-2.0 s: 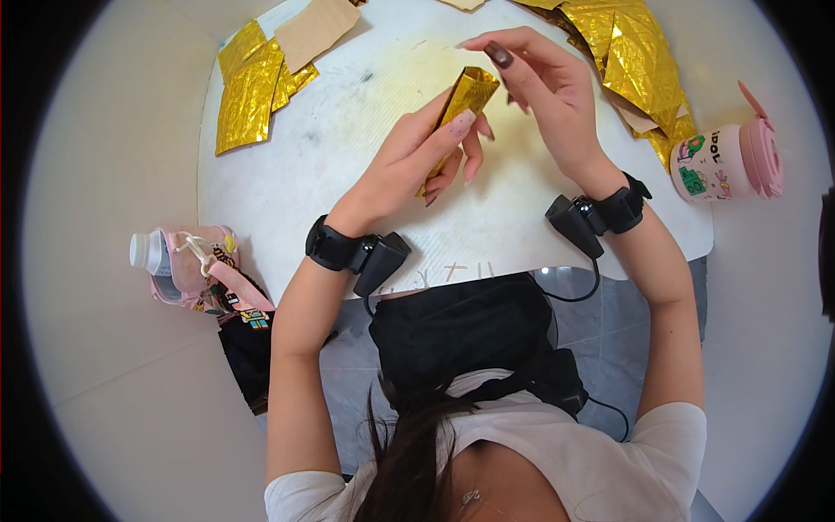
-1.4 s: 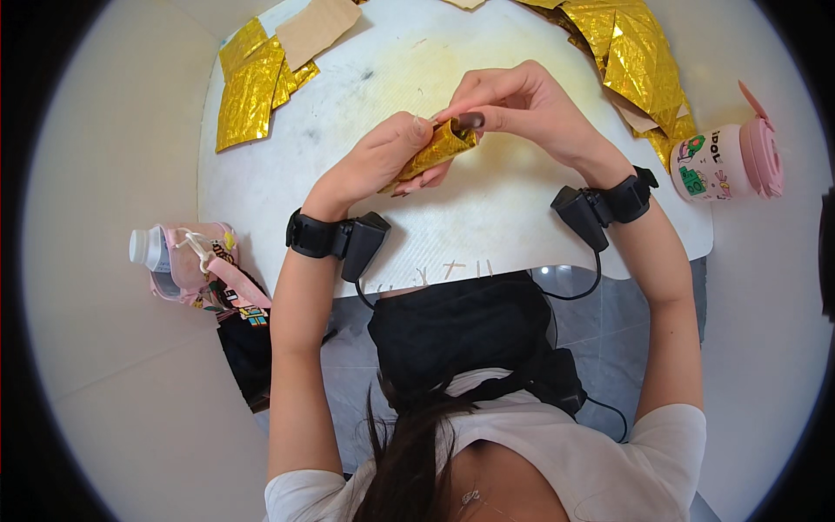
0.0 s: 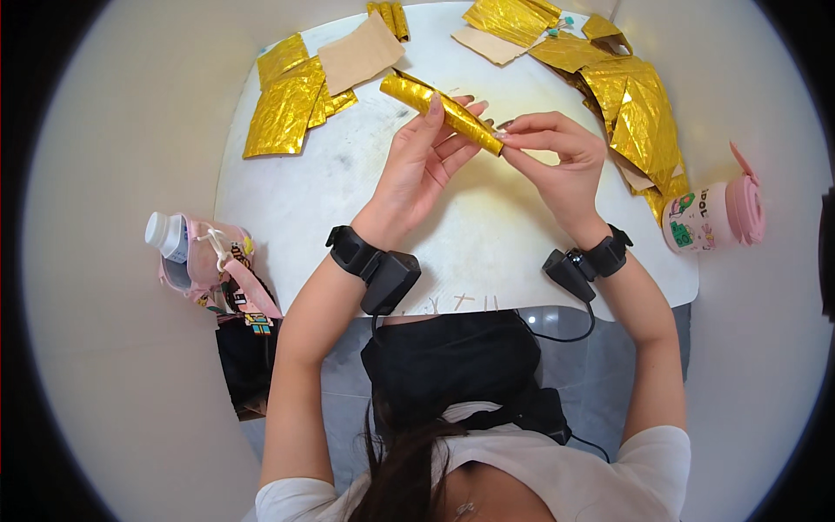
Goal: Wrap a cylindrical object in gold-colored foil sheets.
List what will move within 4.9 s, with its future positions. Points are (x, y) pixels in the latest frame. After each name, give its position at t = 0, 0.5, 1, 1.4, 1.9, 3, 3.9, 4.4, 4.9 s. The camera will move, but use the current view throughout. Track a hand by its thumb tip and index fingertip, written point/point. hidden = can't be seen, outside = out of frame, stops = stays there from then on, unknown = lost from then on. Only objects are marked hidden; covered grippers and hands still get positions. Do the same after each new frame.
rolled gold foil tube: (442, 111) (445, 117) (444, 120) (438, 114) (442, 105) (494, 137) (492, 132) (484, 120) (482, 118)
left hand: (431, 98)/(466, 102) (449, 110)/(474, 106) (440, 120)/(471, 125) (427, 115)/(464, 114) (454, 114)/(476, 113) (484, 141)/(507, 142) (483, 140)/(502, 132) (475, 140)/(483, 120) (471, 142)/(476, 116)
right hand: (508, 150)/(505, 135) (498, 160)/(494, 149) (481, 177)/(466, 161) (478, 166)/(465, 139) (488, 164)/(495, 150) (538, 115)/(525, 89) (549, 105)/(530, 93) (545, 108)/(527, 94) (541, 112)/(523, 94)

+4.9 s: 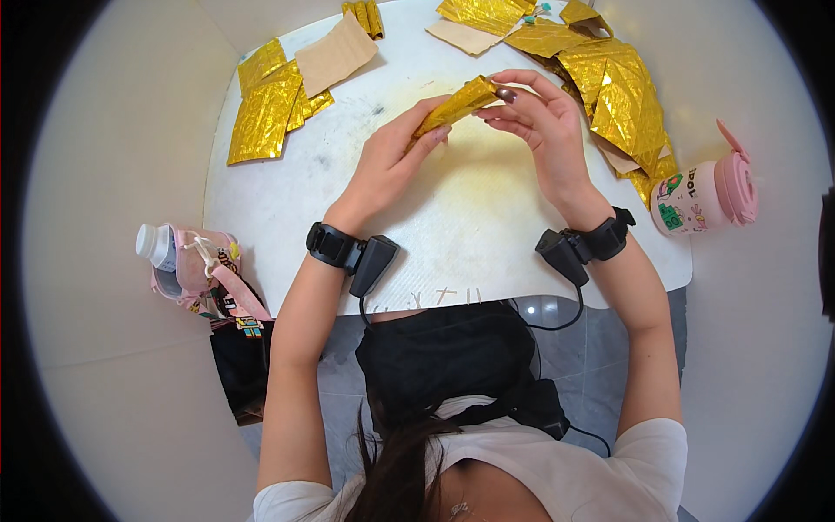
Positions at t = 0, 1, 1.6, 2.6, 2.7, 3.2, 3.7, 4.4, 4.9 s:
rolled gold foil tube: (453, 108) (458, 134) (461, 143) (453, 159) (455, 159) (453, 162) (452, 158) (449, 159) (467, 162)
left hand: (443, 134)/(449, 107) (460, 141)/(487, 165) (467, 140)/(493, 142) (461, 153)/(467, 94) (462, 153)/(467, 95) (462, 138)/(468, 96) (461, 138)/(467, 96) (453, 145)/(454, 102) (467, 163)/(474, 103)
right hand: (511, 98)/(493, 81) (498, 108)/(487, 79) (500, 105)/(492, 96) (491, 103)/(481, 108) (490, 102)/(480, 107) (490, 103)/(480, 107) (490, 102)/(480, 107) (486, 106)/(478, 107) (492, 102)/(492, 107)

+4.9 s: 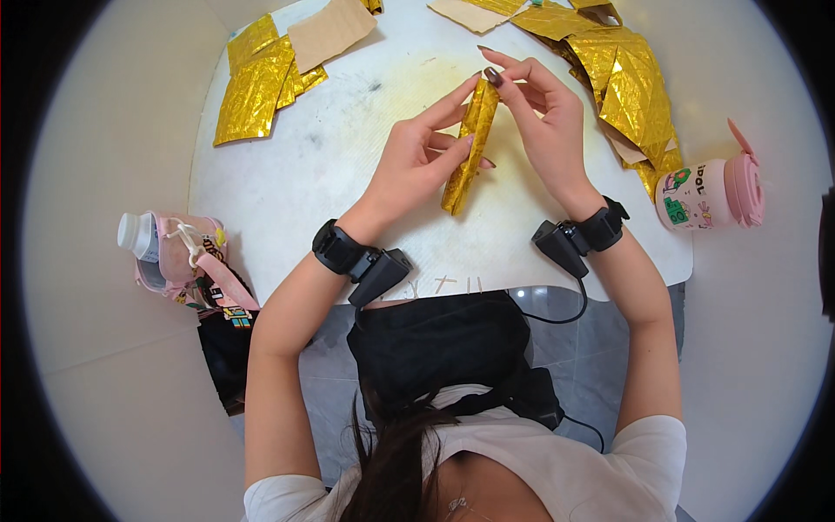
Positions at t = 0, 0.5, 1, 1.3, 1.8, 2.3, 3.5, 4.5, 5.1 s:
rolled gold foil tube: (471, 144) (482, 158) (489, 172) (488, 171) (474, 168) (485, 176) (469, 155) (478, 132) (467, 109)
left hand: (471, 145)/(481, 82) (476, 136)/(478, 89) (470, 120)/(487, 108) (468, 123)/(482, 106) (470, 131)/(470, 109) (473, 127)/(477, 108) (471, 138)/(459, 69) (479, 137)/(477, 101) (473, 126)/(472, 87)
right hand: (501, 81)/(500, 87) (497, 87)/(497, 91) (487, 97)/(484, 103) (490, 91)/(485, 103) (482, 103)/(482, 107) (485, 96)/(484, 107) (491, 93)/(487, 97) (508, 74)/(505, 79) (505, 75)/(496, 74)

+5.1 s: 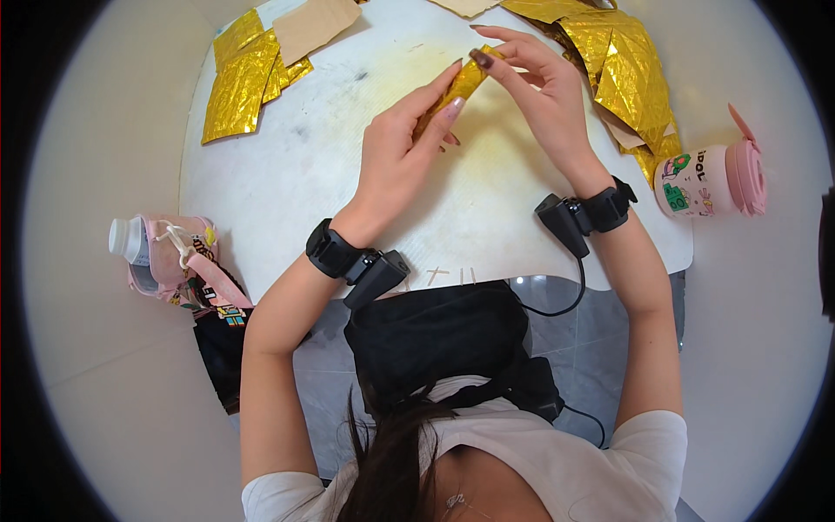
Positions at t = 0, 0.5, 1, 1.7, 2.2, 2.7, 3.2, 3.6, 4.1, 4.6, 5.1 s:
rolled gold foil tube: (455, 95) (443, 85) (433, 73) (377, 90) (405, 101) (395, 107) (385, 112) (394, 118) (396, 120) (404, 117) (415, 108)
left hand: (462, 113)/(460, 73) (443, 99)/(435, 72) (415, 78)/(414, 55) (358, 39)/(378, 94) (428, 71)/(401, 105) (410, 103)/(383, 101) (411, 88)/(381, 111) (417, 101)/(391, 114) (391, 121)/(399, 108) (400, 117)/(401, 105) (405, 113)/(410, 93)
right hand: (495, 60)/(486, 59) (502, 56)/(488, 56) (495, 58)/(473, 57) (472, 88)/(436, 89) (494, 75)/(485, 61) (440, 122)/(413, 87) (441, 129)/(424, 115) (448, 128)/(441, 117) (441, 120)/(431, 101) (446, 119)/(433, 117) (463, 106)/(455, 102)

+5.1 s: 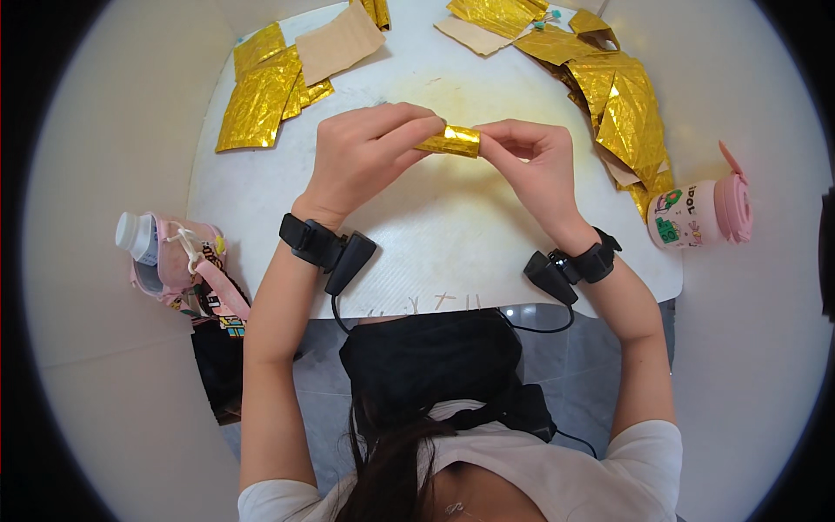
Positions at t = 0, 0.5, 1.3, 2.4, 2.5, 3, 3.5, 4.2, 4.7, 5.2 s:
rolled gold foil tube: (434, 140) (431, 122) (450, 165) (436, 179) (437, 183) (444, 177) (451, 160) (428, 183) (407, 157) (372, 112)
left hand: (424, 143)/(432, 125) (432, 134)/(431, 113) (469, 178)/(465, 157) (467, 154)/(482, 163) (469, 159)/(486, 172) (479, 179)/(479, 168) (473, 153)/(484, 139) (431, 114)/(475, 176) (411, 97)/(443, 135) (338, 88)/(384, 84)
right hand: (479, 140)/(470, 137) (483, 133)/(461, 116) (475, 149)/(468, 123) (478, 131)/(479, 133) (476, 137)/(478, 145) (477, 137)/(472, 143) (482, 135)/(488, 133) (478, 129)/(477, 117) (480, 121)/(481, 115) (413, 155)/(425, 101)

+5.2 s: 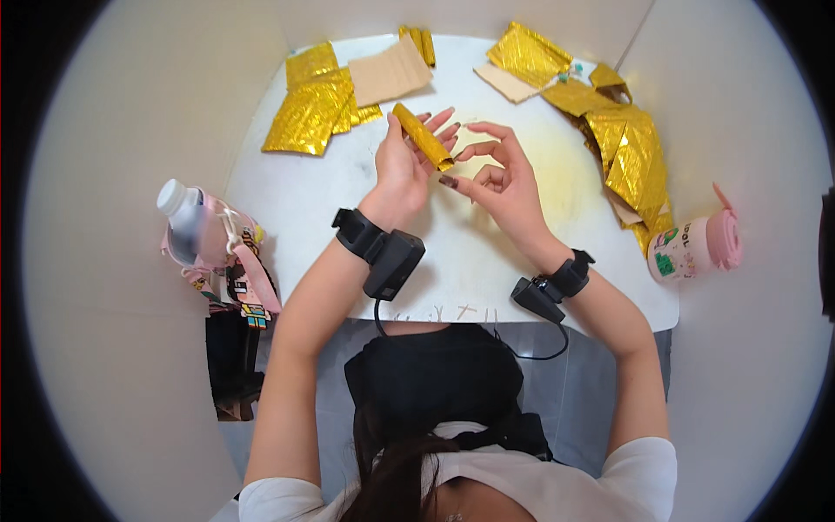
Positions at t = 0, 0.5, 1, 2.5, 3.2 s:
rolled gold foil tube: (423, 137) (424, 134) (448, 34) (427, 43) (411, 52)
tan paper-backed sheet: (389, 72) (389, 72) (389, 72) (389, 72) (413, 111)
left hand: (391, 112)/(429, 115) (396, 117)/(435, 113) (375, 116)/(410, 124) (405, 104)/(442, 121) (385, 109)/(419, 121)
right hand: (454, 179)/(469, 134) (462, 160)/(466, 153) (476, 50)/(482, 50) (428, 62)/(441, 51) unknown

